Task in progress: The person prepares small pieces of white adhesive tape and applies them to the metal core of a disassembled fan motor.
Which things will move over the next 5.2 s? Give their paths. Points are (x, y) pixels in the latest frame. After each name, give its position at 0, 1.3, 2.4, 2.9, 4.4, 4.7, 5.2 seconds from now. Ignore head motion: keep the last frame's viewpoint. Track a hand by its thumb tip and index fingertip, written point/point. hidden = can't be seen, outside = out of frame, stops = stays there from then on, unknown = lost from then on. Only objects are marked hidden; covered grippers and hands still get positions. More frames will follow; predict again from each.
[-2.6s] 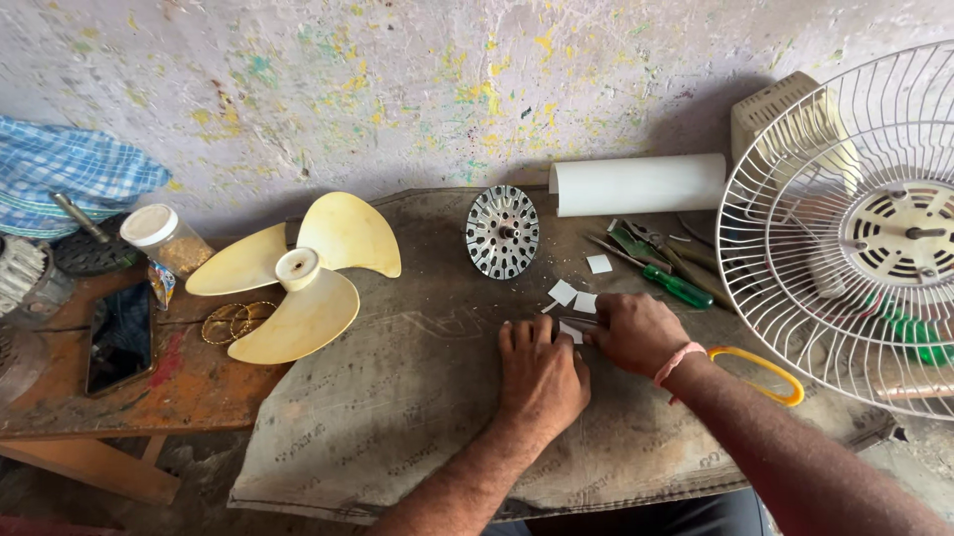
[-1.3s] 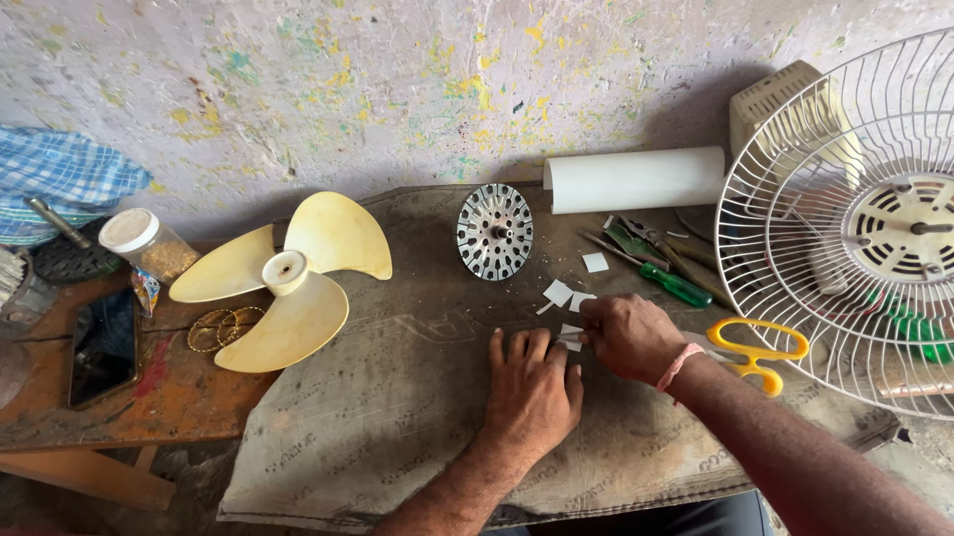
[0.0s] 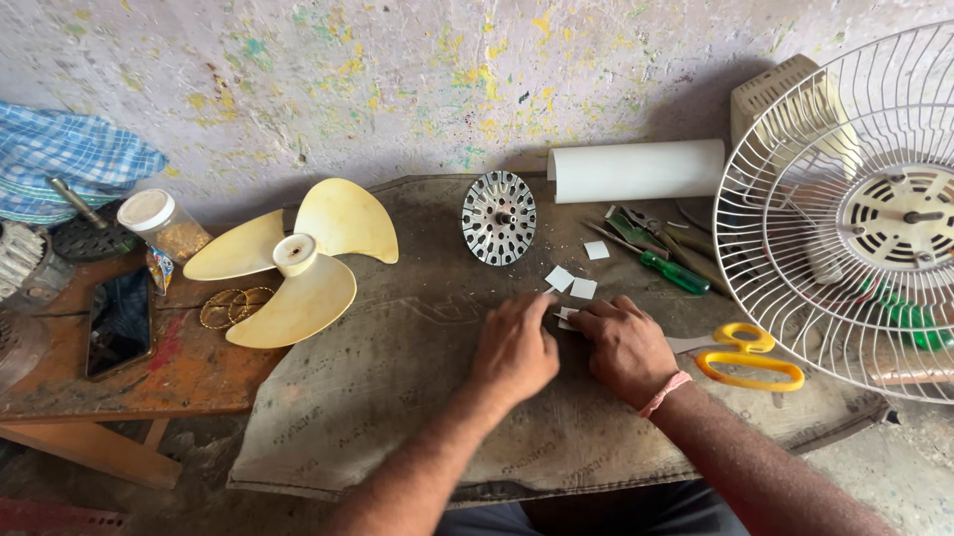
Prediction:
yellow-handled scissors: (698, 344) (692, 323) (666, 266) stops
round slotted metal motor core: (499, 219) (499, 219) (498, 215) (531, 197) stops
small white tape piece: (568, 319) (570, 318) hidden (463, 187) (534, 189) stops
left hand: (543, 335)/(551, 297) (567, 327)/(570, 295) (438, 185)/(427, 198) (457, 180)/(450, 170) (530, 187)/(517, 195) stops
right hand: (596, 342)/(571, 318) (609, 231)/(602, 231) (498, 218)/(506, 198) (537, 193)/(538, 201) stops

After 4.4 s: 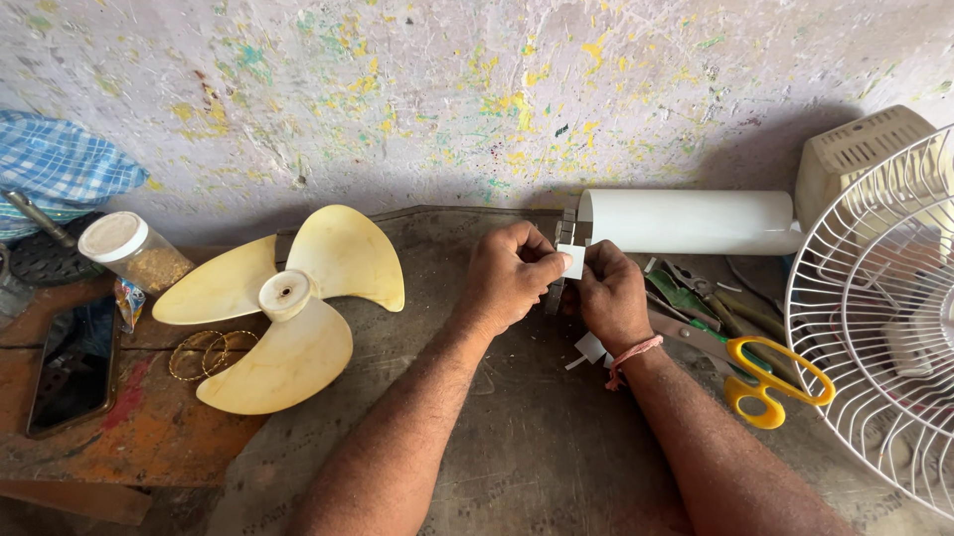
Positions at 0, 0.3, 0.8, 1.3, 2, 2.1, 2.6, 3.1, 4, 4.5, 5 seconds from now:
yellow-handled scissors: (715, 345) (715, 345) (715, 345) (715, 345) (711, 345) (713, 346) (742, 329) (633, 343) stops
round slotted metal motor core: (565, 259) (565, 260) (564, 260) (551, 267) (542, 320) stops
small white tape piece: (569, 261) (569, 262) (570, 262) (520, 231) (570, 263) (571, 267) (559, 243) (587, 220) (596, 222) stops
left hand: (565, 258)/(548, 265) (565, 258)/(548, 263) (564, 260)/(549, 264) (517, 231)/(507, 237) (558, 262)/(546, 260) (562, 263)/(549, 262) (556, 243)/(554, 222) (587, 229)/(582, 210) (597, 228)/(594, 208) stops
right hand: (573, 263)/(571, 266) (572, 262)/(570, 266) (571, 262)/(570, 267) (559, 265)/(561, 264) (746, 399)/(739, 381) (746, 408)/(728, 372) (757, 423)/(763, 344) (657, 449)/(635, 363) (645, 432)/(633, 358) stops

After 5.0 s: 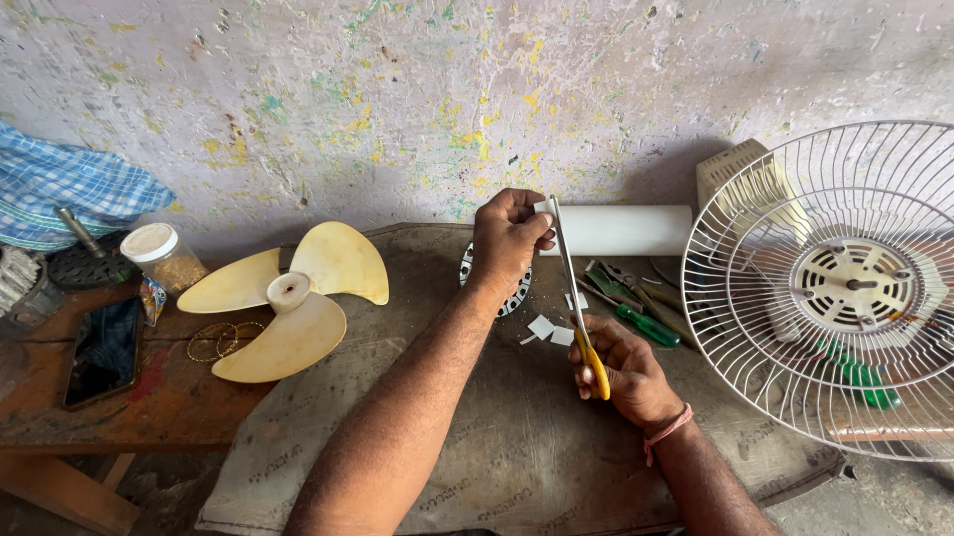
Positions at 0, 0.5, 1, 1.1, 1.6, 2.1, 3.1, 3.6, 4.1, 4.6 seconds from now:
yellow-handled scissors: (578, 316) (579, 316) (578, 318) (586, 316) (603, 322) (614, 342) (595, 319) stops
small white tape piece: (546, 213) (544, 214) (537, 220) (539, 226) (501, 332) (521, 347) (558, 376) stops
left hand: (546, 216)/(543, 205) (546, 218)/(543, 205) (539, 224)/(534, 210) (540, 232)/(532, 219) (500, 336)/(493, 335) (575, 395)/(552, 386) (550, 373)/(547, 356) (551, 372)/(547, 361) (548, 372)/(546, 369) (547, 373)/(549, 372)
right hand: (583, 370)/(574, 321) (583, 370)/(576, 325) (587, 370)/(581, 324) (590, 365)/(586, 320) (612, 358)/(617, 330) (629, 357)/(626, 347) (567, 375)/(554, 362) (571, 373)/(563, 365) (576, 373)/(571, 372) (577, 379)/(576, 375)

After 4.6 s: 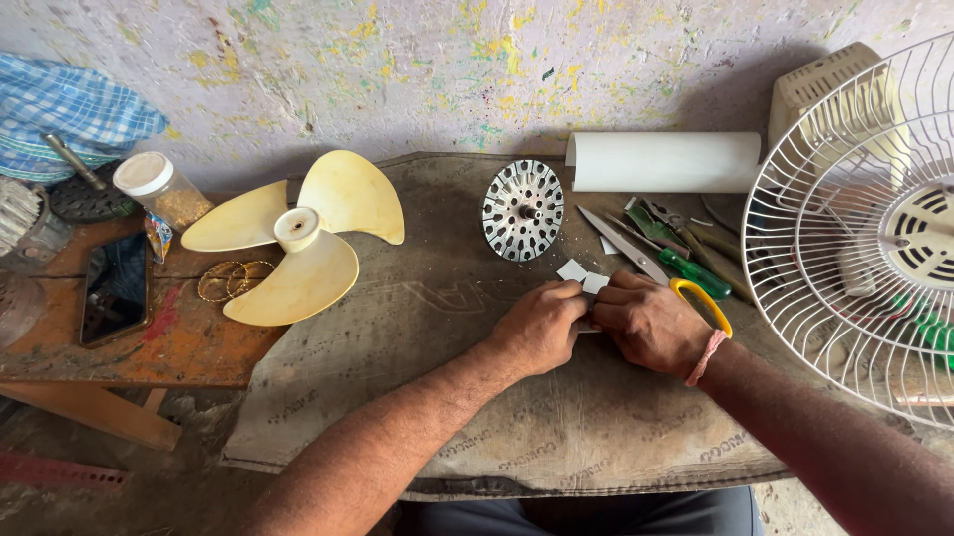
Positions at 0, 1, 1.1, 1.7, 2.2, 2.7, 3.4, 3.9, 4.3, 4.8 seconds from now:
yellow-handled scissors: (657, 274) (657, 274) (657, 274) (670, 318) (725, 389) (737, 368) (727, 346) (729, 366) (752, 393) (714, 385)
left hand: (573, 323)/(575, 322) (557, 336)/(570, 329) (560, 340)/(573, 329) (574, 335)/(573, 328) (590, 334)/(575, 322) (589, 341)/(576, 333) (590, 341)/(576, 334) (587, 342)/(573, 334) (597, 331)/(570, 316) (561, 334)/(573, 293)
right hand: (607, 332)/(605, 327) (614, 328)/(605, 320) (609, 291)/(610, 280) (648, 214)/(653, 187) (638, 314)/(623, 305) (614, 320)/(612, 305) (604, 320)/(616, 318) (608, 307)/(611, 301) (625, 304)/(604, 281) (604, 336)/(590, 319)

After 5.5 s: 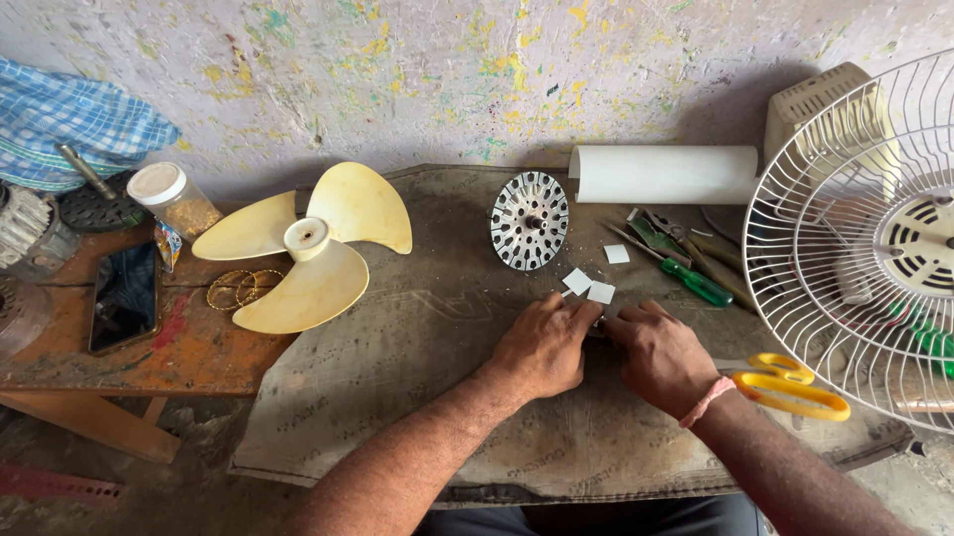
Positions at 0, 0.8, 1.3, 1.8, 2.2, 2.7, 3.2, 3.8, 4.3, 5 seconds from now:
yellow-handled scissors: (724, 368) (770, 417) (707, 319) (685, 317) (688, 324) (706, 310) (670, 315) stops
small white tape piece: (595, 325) (596, 326) (587, 315) (595, 317) (586, 306) (559, 273) (572, 193) (586, 182) stops
left hand: (567, 345)/(592, 309) (567, 340)/(593, 300) (604, 328)/(572, 306) (591, 321)/(574, 307) (580, 314)/(573, 307) (556, 269)/(561, 264) (575, 191)/(575, 195) (590, 176)/(589, 179) stops
right hand: (626, 351)/(605, 329) (642, 349)/(615, 337) (608, 225)/(614, 220) (700, 308)/(694, 288) (709, 343)/(692, 310) (711, 338)/(699, 284) (660, 348)/(631, 287) (639, 348)/(621, 290) stops

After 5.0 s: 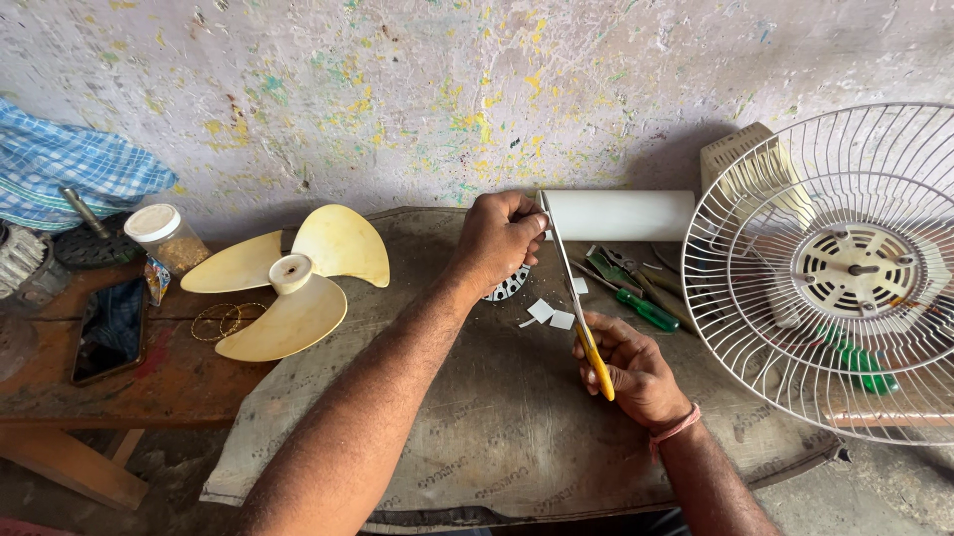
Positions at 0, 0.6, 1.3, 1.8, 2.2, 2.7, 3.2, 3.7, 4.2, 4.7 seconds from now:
yellow-handled scissors: (578, 314) (581, 315) (589, 303) stops
small white tape piece: (543, 220) (545, 222) (531, 266) (523, 293) (517, 293) (520, 301) (516, 304) (512, 307) hidden hidden
left hand: (544, 219)/(544, 223) (544, 221)/(544, 225) (530, 294)/(514, 299) (523, 296)/(518, 289) (510, 298)/(512, 293) (515, 302)/(515, 297) (509, 305)/(509, 305) (500, 302)/(501, 304) (502, 305)/(504, 302) (478, 265)/(465, 252)
right hand: (592, 371)/(580, 319) (591, 370)/(580, 321) (588, 340)/(596, 324) (565, 321)/(568, 310) (521, 299)/(519, 293) (531, 306)/(532, 305) (526, 307)/(527, 306) (513, 319)/(507, 296) (512, 317)/(512, 301) (515, 291)/(522, 277)

